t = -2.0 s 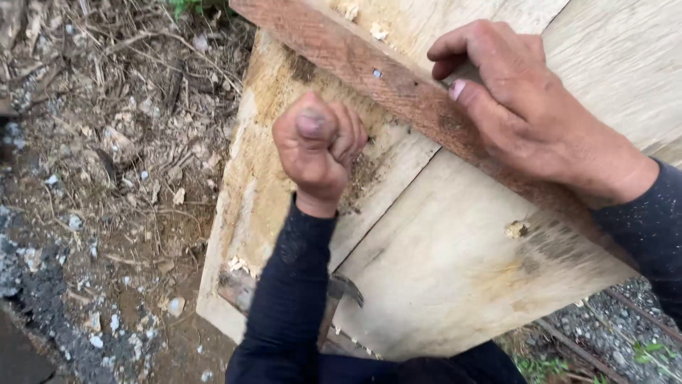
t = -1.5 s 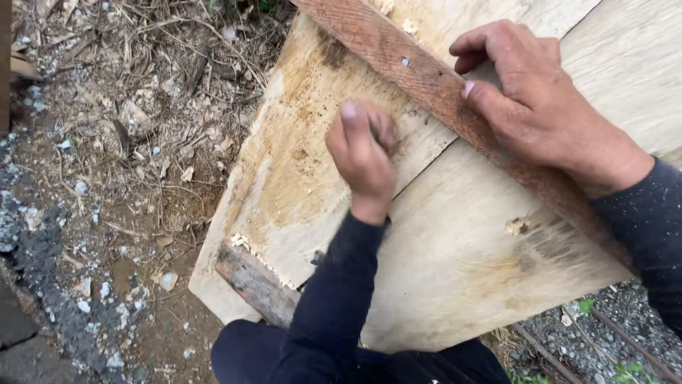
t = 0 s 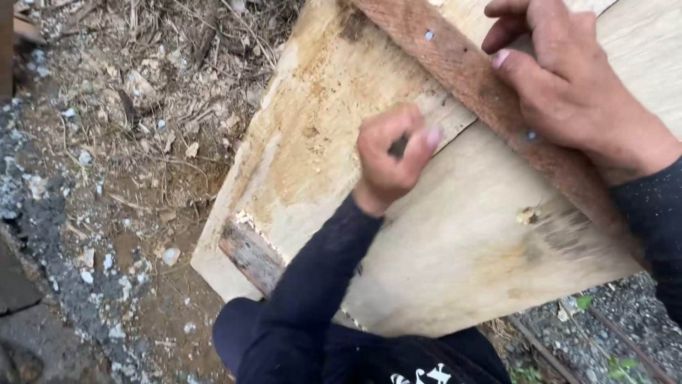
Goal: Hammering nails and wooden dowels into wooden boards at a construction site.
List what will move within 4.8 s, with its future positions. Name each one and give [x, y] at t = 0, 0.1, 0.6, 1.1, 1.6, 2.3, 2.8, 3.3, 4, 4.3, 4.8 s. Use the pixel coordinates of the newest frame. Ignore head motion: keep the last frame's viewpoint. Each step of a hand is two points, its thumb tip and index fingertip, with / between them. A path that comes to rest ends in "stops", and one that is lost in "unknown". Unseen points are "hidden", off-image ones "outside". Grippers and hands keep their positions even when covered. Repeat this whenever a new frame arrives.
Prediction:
narrow metal chisel with pale handle: hidden hidden hidden [399, 108] [363, 127] hidden hidden hidden hidden hidden hidden
left hand: [410, 115]/[397, 144] [393, 103]/[385, 133] [390, 88]/[389, 110] [334, 81]/[357, 112] [221, 198]/[295, 192] [338, 155]/[371, 179] [368, 72]/[389, 103] [407, 115]/[395, 136] [355, 54]/[375, 76] [368, 86]/[378, 121] [159, 93]/[264, 124]
right hand: [499, 72]/[491, 25] [503, 68]/[493, 23] [493, 50]/[479, 59] [504, 54]/[487, 62] [507, 59]/[491, 66] [530, 34]/[502, 15] [514, 33]/[491, 31] [521, 39]/[502, 10] [520, 17]/[496, 52] [527, 51]/[504, 32] [533, 20]/[498, 56]

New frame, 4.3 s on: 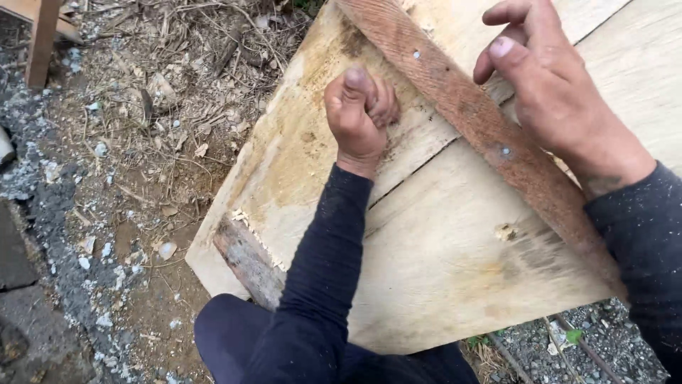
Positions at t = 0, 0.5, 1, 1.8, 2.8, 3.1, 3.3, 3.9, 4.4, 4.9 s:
left hand: [356, 71]/[369, 108] [131, 57]/[235, 93] [352, 49]/[372, 88] [361, 86]/[380, 123] [282, 155]/[322, 169] [271, 140]/[322, 146] [355, 57]/[368, 92] [324, 75]/[343, 114] [328, 78]/[348, 114] [375, 50]/[383, 84]
right hand: [508, 34]/[489, 16] [515, 3]/[484, 41] outside/[490, 44] outside outside outside outside outside outside outside

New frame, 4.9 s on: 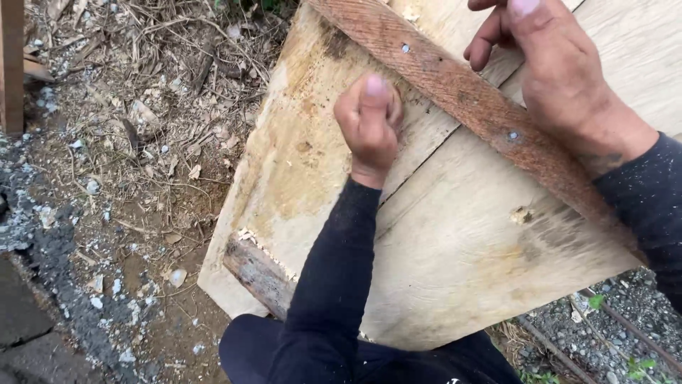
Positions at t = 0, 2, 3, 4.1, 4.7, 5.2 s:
claw hammer with wooden handle: [322, 253] [322, 253] [301, 366] [326, 310] outside [439, 290]
narrow metal chisel with pale handle: hidden [227, 322] hidden [457, 336] [495, 309] [454, 283]
left hand: [366, 80]/[377, 111] [227, 320]/[219, 309] [346, 382]/[341, 356] [348, 315]/[341, 319] outside [446, 343]/[425, 330]
right hand: outside/[479, 12] outside/[652, 159] [559, 279]/[553, 245] [417, 330]/[443, 334] [467, 297]/[488, 301] [469, 301]/[486, 290]

